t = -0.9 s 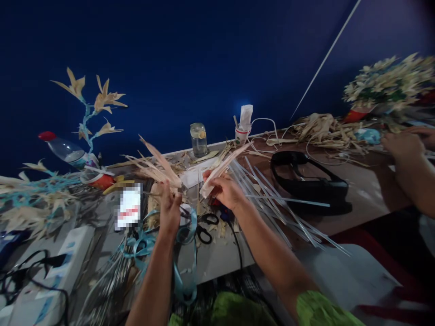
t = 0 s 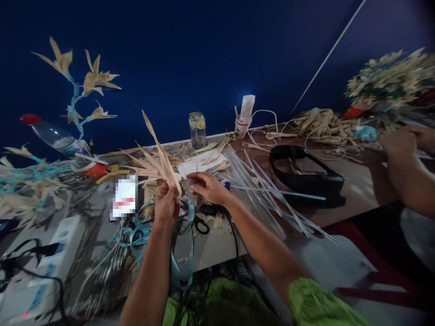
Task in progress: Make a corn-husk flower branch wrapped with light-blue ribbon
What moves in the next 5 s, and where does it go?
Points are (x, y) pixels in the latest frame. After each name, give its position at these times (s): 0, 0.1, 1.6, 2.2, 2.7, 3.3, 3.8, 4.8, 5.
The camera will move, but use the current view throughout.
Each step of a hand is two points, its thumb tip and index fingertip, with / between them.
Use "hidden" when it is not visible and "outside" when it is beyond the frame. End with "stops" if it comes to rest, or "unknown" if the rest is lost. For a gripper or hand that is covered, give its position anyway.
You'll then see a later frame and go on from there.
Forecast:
bunch of pale corn husk strips: (165, 163) (161, 164) hidden (139, 171) (133, 174) (149, 185) (157, 189) (162, 182) (163, 181)
black-handled scissors: (195, 216) (195, 216) (185, 209) (192, 212) (204, 206) (202, 182) (195, 178) (201, 174) (200, 173)
right hand: (192, 187)/(186, 175) (189, 185)/(183, 178) (189, 216)/(185, 201) (201, 222)/(198, 212) (206, 211)/(202, 204) (191, 195)/(192, 182) (186, 184)/(190, 175) (193, 182)/(195, 173) (195, 178)/(197, 173)

